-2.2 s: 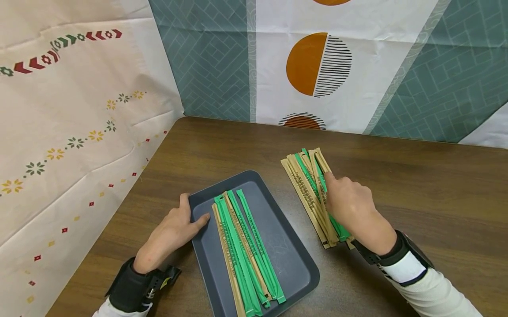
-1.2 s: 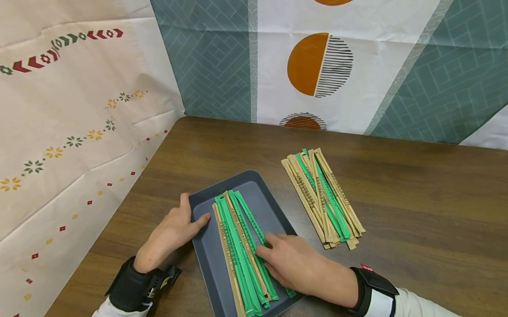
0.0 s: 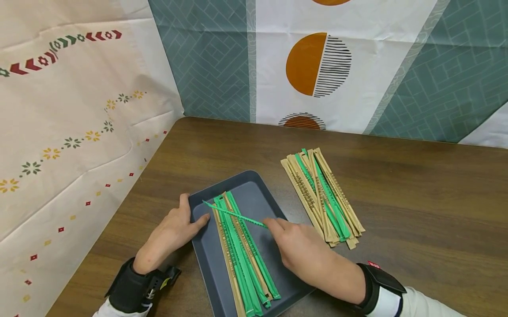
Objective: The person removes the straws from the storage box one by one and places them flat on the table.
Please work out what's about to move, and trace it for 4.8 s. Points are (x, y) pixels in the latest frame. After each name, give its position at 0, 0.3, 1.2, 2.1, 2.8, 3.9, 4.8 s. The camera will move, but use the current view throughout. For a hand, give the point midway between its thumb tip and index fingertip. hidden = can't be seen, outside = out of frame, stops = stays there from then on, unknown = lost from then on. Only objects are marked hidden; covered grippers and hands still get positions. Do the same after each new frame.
green wrapped straw: (258, 224) (268, 195) (315, 174) (332, 182) (330, 188) (334, 195) (334, 195)
green wrapped straw: (253, 244) (253, 244) (253, 244) (253, 244) (253, 244) (256, 243) (269, 203)
right hand: (269, 231) (278, 205) (326, 189) (335, 192) (320, 195) (260, 269) (270, 224)

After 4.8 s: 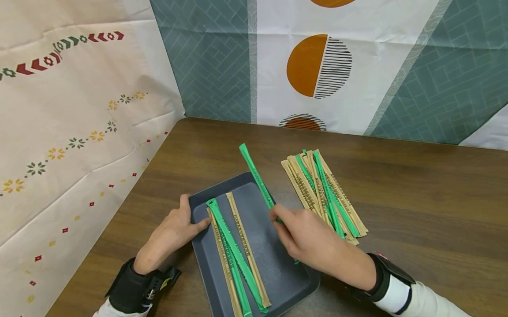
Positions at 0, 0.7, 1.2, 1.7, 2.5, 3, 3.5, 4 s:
green wrapped straw: (270, 203) (305, 179) (315, 178) (315, 178) (306, 195) stops
right hand: (270, 225) (303, 181) (313, 176) (314, 177) (303, 194) (268, 235) (244, 281) (255, 280)

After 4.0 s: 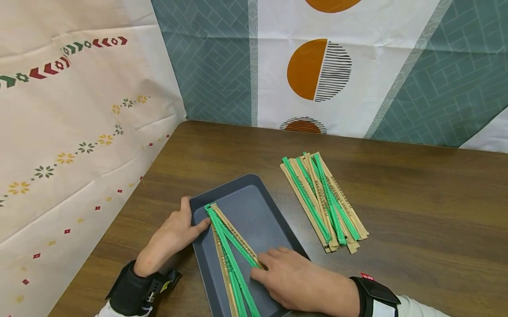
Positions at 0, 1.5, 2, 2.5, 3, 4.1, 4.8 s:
brown paper-wrapped straw: (251, 252) (311, 181) (319, 177) (331, 181) (329, 178) (333, 191) hidden
right hand: (256, 284) (310, 189) (320, 182) (330, 184) (332, 188) (333, 191) (268, 246)

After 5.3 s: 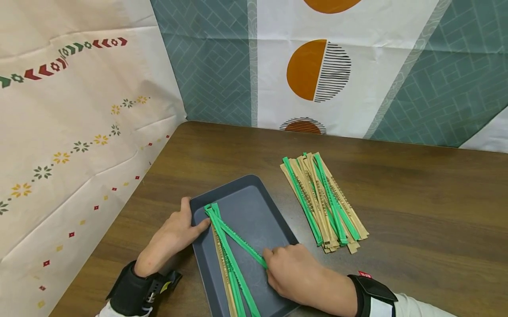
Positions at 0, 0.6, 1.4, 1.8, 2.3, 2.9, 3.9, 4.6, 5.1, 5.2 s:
green wrapped straw: (251, 251) (256, 232) (314, 183) (325, 184) (324, 184) (323, 193) stops
green wrapped straw: hidden hidden (232, 260) (232, 260) (232, 260) (232, 260) (232, 260) (231, 261) (248, 253) (251, 251)
green wrapped straw: hidden hidden (229, 263) (229, 263) (229, 263) (229, 263) (229, 263) (229, 263) (241, 252) (241, 251)
right hand: (268, 271) (277, 256) (325, 211) (336, 212) (335, 214) (332, 218) (279, 243) outside (258, 288) (260, 284)

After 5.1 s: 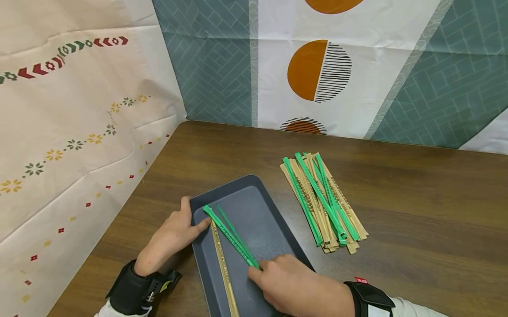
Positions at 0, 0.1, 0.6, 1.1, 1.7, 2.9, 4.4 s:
green wrapped straw: (248, 253) (251, 250) (255, 244) (290, 184) (326, 182) (324, 192) (327, 197)
right hand: (257, 287) (259, 283) (261, 270) (296, 212) (330, 200) (320, 215) (276, 280)

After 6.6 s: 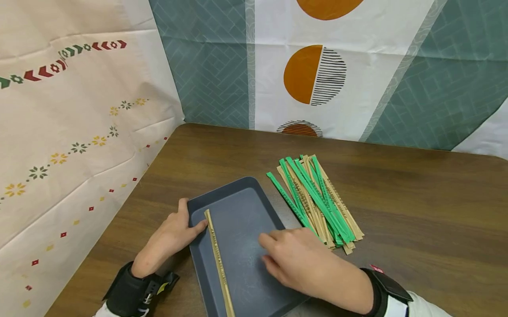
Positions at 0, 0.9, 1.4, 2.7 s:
brown paper-wrapped straw: (220, 266) (223, 265) (241, 253) (266, 224)
right hand: (264, 258) outside (246, 285) (279, 252)

